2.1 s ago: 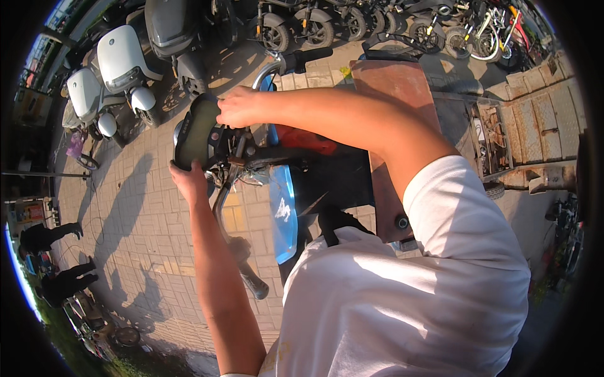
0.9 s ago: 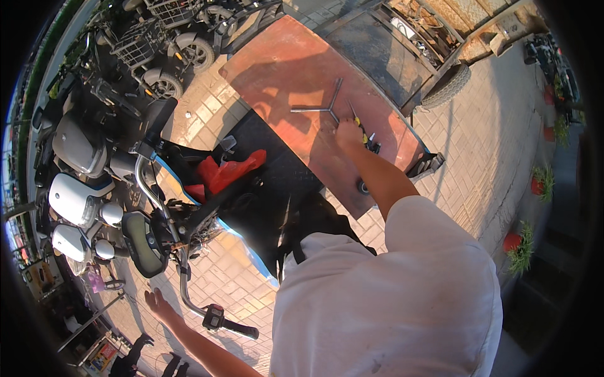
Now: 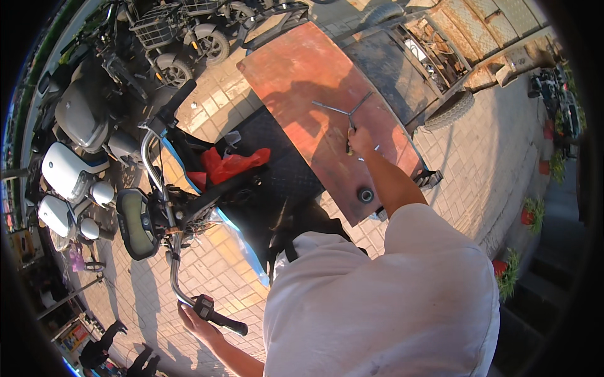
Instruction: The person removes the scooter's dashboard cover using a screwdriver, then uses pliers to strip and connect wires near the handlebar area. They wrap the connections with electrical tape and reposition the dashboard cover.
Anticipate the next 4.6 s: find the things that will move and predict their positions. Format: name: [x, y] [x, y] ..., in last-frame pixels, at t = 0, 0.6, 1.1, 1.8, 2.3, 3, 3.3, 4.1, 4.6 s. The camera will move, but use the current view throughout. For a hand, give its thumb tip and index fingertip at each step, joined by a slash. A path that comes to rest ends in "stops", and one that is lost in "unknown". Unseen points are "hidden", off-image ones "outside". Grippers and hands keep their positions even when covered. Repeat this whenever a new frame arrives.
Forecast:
Y-shaped metal socket wrench: [350, 115] [357, 127] [391, 156] [363, 118] [156, 191] [151, 195] [148, 190] [149, 190] [150, 203]
left hand: [181, 307]/[180, 298] [176, 306]/[174, 301] [175, 298]/[172, 296] [189, 298]/[181, 295] [202, 296]/[194, 299] [206, 293]/[194, 295] [203, 291]/[190, 293] [207, 290]/[190, 288] [210, 299]/[193, 296]
right hand: [348, 129]/[353, 131] [347, 144]/[355, 146] [380, 168]/[386, 174] [361, 126]/[358, 130] [166, 188]/[164, 186] [159, 182]/[158, 181] [154, 174]/[153, 184] [159, 185]/[158, 180] [157, 190]/[158, 186]

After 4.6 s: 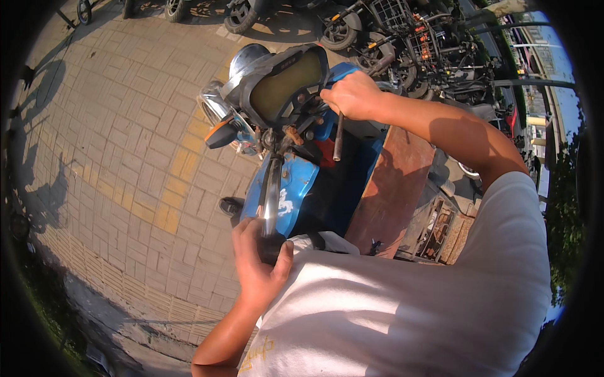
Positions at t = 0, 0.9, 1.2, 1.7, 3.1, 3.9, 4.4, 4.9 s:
Y-shaped metal socket wrench: [342, 108] [333, 137] [323, 135] [318, 131] [382, 195] [384, 209] stops
chrome handlebar with dashboard: [291, 134] [288, 134] [289, 132] [291, 130] [289, 128] [286, 121] [297, 119] [297, 119]
left hand: [289, 244]/[262, 220] [282, 232]/[256, 213] [284, 231]/[259, 212] [289, 235]/[262, 212] [276, 274]/[247, 250] [200, 234]/[189, 216] [183, 229]/[194, 209] [189, 195]/[188, 195]
right hand: [335, 102]/[334, 100] [318, 127]/[321, 124] [312, 124]/[315, 121] [311, 119]/[310, 115] [380, 178]/[377, 186] [389, 200]/[385, 202] [307, 220]/[306, 216] [331, 259]/[331, 257]

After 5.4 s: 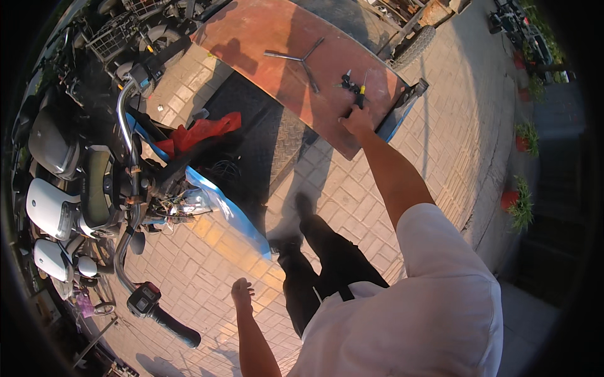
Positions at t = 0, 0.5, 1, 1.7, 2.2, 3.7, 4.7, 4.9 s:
bunch of black-headed keys: [346, 82] [346, 82] [346, 82] [349, 68] [172, 128] [115, 178] hidden hidden
left hand: [242, 278]/[244, 278] [249, 289]/[250, 288] [251, 295]/[252, 295] [263, 308]/[263, 309] [264, 311]/[265, 310] [278, 321]/[281, 319] [265, 340]/[268, 338] [239, 345]/[240, 342]
right hand: [344, 120]/[354, 107] [340, 127]/[350, 114] [341, 103]/[348, 96] [348, 66]/[353, 69] [189, 114]/[183, 114] [117, 167]/[119, 161] [180, 338]/[174, 327] [180, 363]/[178, 356]

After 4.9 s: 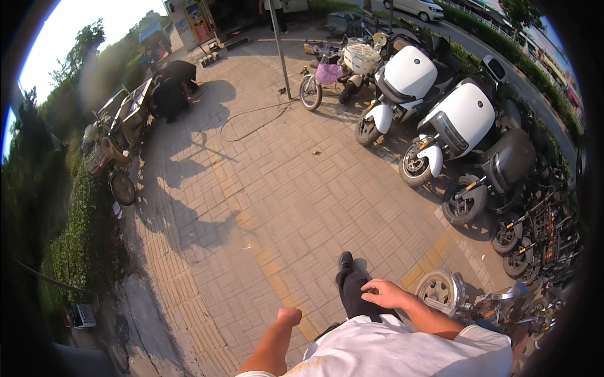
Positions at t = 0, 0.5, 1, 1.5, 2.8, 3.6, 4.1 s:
left hand: [296, 318]/[295, 316] [248, 243]/[249, 247] [222, 161]/[222, 163] [213, 128]/[212, 131] [219, 65]/[219, 68] [228, 50]/[227, 54] [237, 33]/[237, 35]
right hand: [362, 298]/[361, 291] [193, 170]/[194, 184] [183, 94]/[183, 105] [191, 52]/[190, 61] outside outside outside

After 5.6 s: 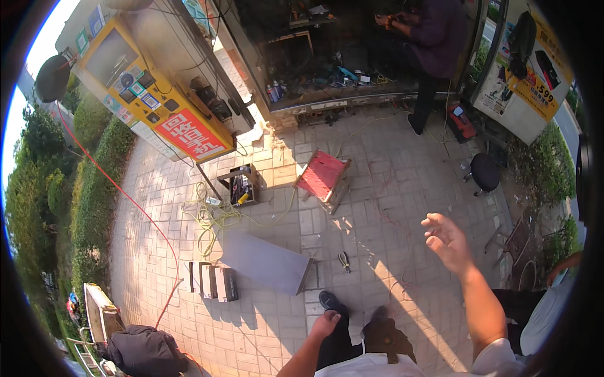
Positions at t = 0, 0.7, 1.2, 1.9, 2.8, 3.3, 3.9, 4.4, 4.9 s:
yellow and black pliers: [344, 262] [350, 262] [340, 305] outside outside hidden hidden hidden hidden
left hand: [336, 315]/[334, 313] [361, 305]/[360, 303] [346, 309]/[337, 308] outside outside unknown
right hand: [432, 256]/[434, 229] [347, 268]/[356, 262] [342, 300]/[345, 300] outside unknown

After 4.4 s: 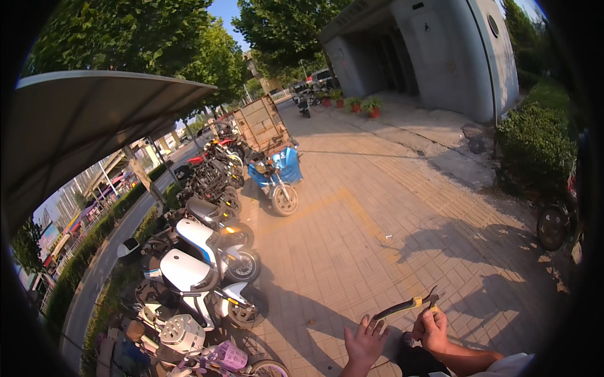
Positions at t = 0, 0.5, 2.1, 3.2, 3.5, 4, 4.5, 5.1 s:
yellow and black pliers: [415, 303] [344, 203] [307, 166] [301, 189] [290, 170] [286, 164] stops
left hand: [348, 324]/[372, 316] [300, 237]/[317, 233] [286, 171]/[286, 174] [285, 175]/[283, 177] [283, 172]/[281, 175] [279, 168]/[278, 169] stops
right hand: [433, 309]/[426, 322] [343, 203]/[344, 212] [307, 165]/[312, 166] [304, 189]/[303, 191] [293, 171]/[292, 172] [288, 164]/[287, 165] stops

